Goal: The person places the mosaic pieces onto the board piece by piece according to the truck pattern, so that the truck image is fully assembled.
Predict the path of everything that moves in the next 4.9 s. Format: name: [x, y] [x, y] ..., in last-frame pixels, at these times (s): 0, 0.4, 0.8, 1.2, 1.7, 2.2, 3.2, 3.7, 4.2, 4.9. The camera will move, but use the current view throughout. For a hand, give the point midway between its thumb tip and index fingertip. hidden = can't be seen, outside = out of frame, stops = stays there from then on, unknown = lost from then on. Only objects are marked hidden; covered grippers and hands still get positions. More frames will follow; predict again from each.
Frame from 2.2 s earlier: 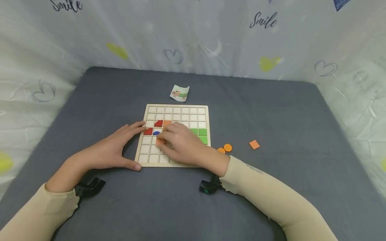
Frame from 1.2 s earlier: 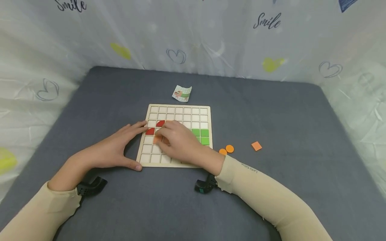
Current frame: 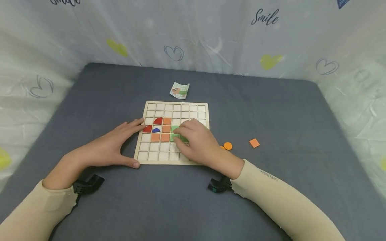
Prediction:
orange square tile: [255, 143] [255, 143] [255, 143] [255, 143] [255, 143] [255, 143] [247, 142] [229, 142] [202, 143] [177, 139]
right hand: [173, 137] [185, 143] [202, 146] [224, 145] [246, 141] [253, 144] [246, 143] [226, 143] [200, 143] [174, 141]

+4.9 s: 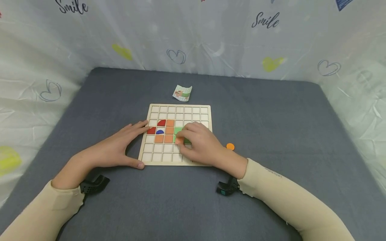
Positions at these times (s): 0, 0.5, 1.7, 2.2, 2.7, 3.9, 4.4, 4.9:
orange square tile: [180, 140] [163, 141] [150, 139] stops
right hand: [177, 142] [160, 142] [147, 140] [148, 139] [149, 137] [192, 139] [208, 143] [219, 147]

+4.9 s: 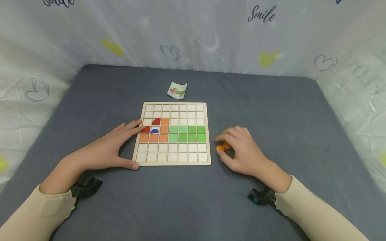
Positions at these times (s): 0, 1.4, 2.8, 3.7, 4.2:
orange round tile: [220, 149] [218, 146] [192, 146] stops
right hand: [215, 146] [215, 147] [189, 147] [193, 148] [200, 145]

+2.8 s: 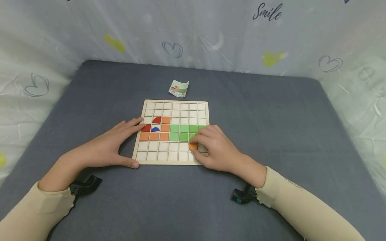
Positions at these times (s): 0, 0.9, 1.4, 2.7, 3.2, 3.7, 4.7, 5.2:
orange round tile: hidden hidden hidden [231, 149] [229, 147] [220, 145] [178, 147] [166, 147]
right hand: [190, 147] [194, 148] [201, 145] [228, 150] [227, 148] [219, 146] [176, 146] [163, 147]

